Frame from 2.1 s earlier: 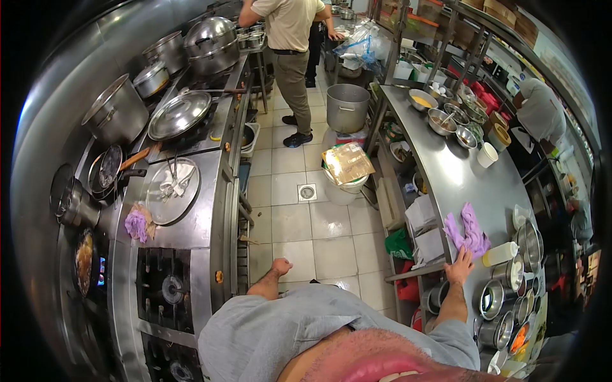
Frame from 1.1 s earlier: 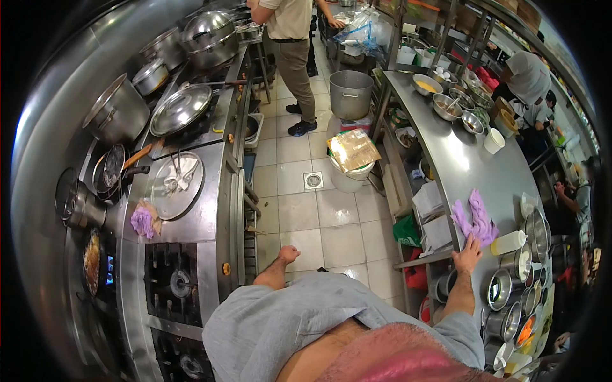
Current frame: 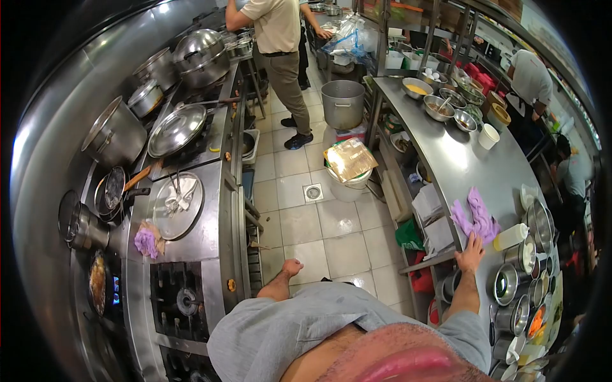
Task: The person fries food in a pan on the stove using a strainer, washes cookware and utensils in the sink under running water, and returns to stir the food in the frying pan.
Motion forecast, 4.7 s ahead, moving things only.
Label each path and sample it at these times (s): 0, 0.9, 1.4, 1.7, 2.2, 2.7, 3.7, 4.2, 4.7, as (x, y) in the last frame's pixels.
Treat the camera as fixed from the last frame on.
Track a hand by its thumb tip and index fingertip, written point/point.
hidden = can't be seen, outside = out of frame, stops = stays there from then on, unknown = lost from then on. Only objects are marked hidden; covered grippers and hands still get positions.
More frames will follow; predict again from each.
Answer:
left hand: (303, 264)/(300, 262) (303, 265)/(299, 263) (302, 264)/(299, 262) (301, 264)/(299, 261) (301, 265)/(299, 262) (301, 264)/(300, 262) (307, 263)/(302, 264) (314, 258)/(310, 258) (304, 264)/(302, 264)

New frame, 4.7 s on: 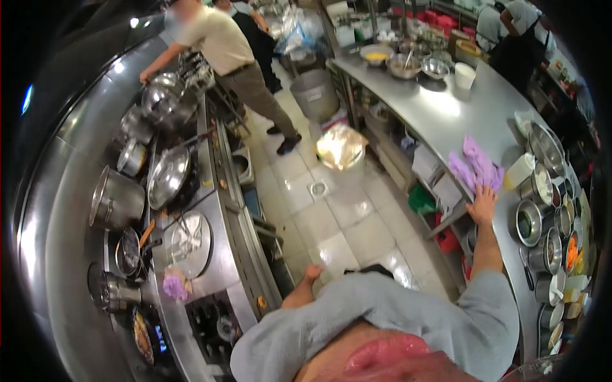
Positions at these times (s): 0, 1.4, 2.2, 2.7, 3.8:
left hand: (324, 261)/(322, 263) (324, 262)/(323, 261) (325, 251)/(322, 258) (335, 252)/(332, 253) (366, 222)/(363, 222)
right hand: (470, 200)/(479, 179) (470, 203)/(479, 177) (470, 203)/(479, 177) (469, 203)/(478, 178) (476, 179)/(488, 168)

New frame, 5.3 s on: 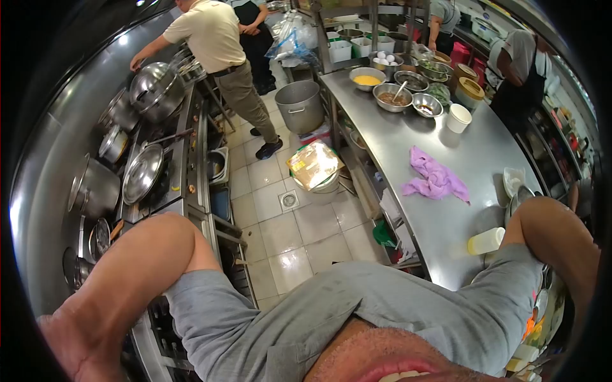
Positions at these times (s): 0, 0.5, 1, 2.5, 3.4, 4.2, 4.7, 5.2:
round mesh skimmer strainer: (101, 237) (101, 237) (101, 237) (101, 237) (103, 239) (86, 305) (95, 311) (88, 321)

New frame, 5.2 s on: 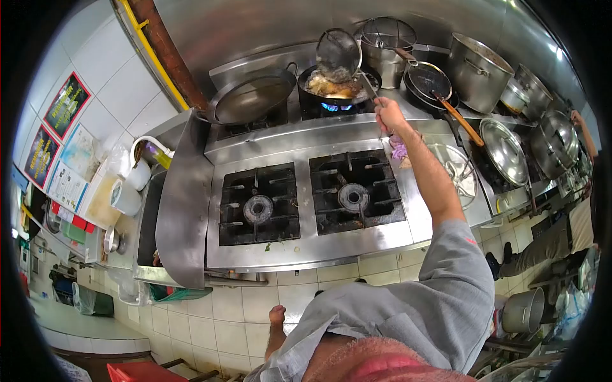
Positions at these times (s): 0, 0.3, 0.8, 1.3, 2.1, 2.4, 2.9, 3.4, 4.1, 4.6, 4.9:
round mesh skimmer strainer: (338, 53) (364, 63) (345, 66) (323, 62) (350, 65) (341, 69) (334, 55) (357, 62) (327, 62) (363, 58) (351, 66)
left hand: (282, 306)/(283, 307) (286, 324)/(285, 321) (288, 316)/(286, 313) (287, 310)/(285, 307) (287, 320)/(287, 320) (284, 310)/(283, 307) (288, 309)/(287, 305) (286, 316)/(286, 318) (286, 305)/(284, 302) stops
right hand: (377, 107)/(373, 98) (388, 104)/(385, 102) (360, 99)/(361, 101) (367, 107)/(362, 102) (367, 100)/(365, 101) (355, 100)/(356, 101) (364, 101)/(360, 100) (373, 104)/(371, 103) (355, 106)/(354, 105) (391, 103)/(389, 99) (370, 104)/(367, 102)

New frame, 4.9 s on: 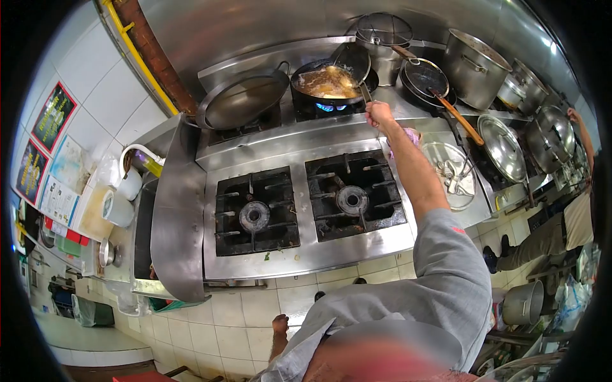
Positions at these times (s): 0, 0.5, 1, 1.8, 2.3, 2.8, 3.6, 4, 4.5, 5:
round mesh skimmer strainer: (350, 65) (329, 58) (357, 53) (334, 61) (360, 57) (339, 66) (376, 78) (437, 85) (453, 96) (453, 96)
left hand: (288, 316)/(287, 312) (289, 313)/(287, 309) (287, 313)/(287, 312) (288, 311)/(287, 308) (286, 311)/(285, 308) (288, 312)/(286, 308) (295, 294)/(295, 291) (311, 291)/(311, 289) (316, 280)/(318, 278) (320, 300)/(322, 299)
right hand: (368, 105)/(366, 102) (357, 107)/(354, 103) (387, 109)/(385, 102) (357, 105)/(354, 103) (385, 104)/(383, 103) (355, 103)/(353, 101) (397, 127)/(396, 127) (439, 118)/(438, 121) (483, 220)/(484, 212) outside

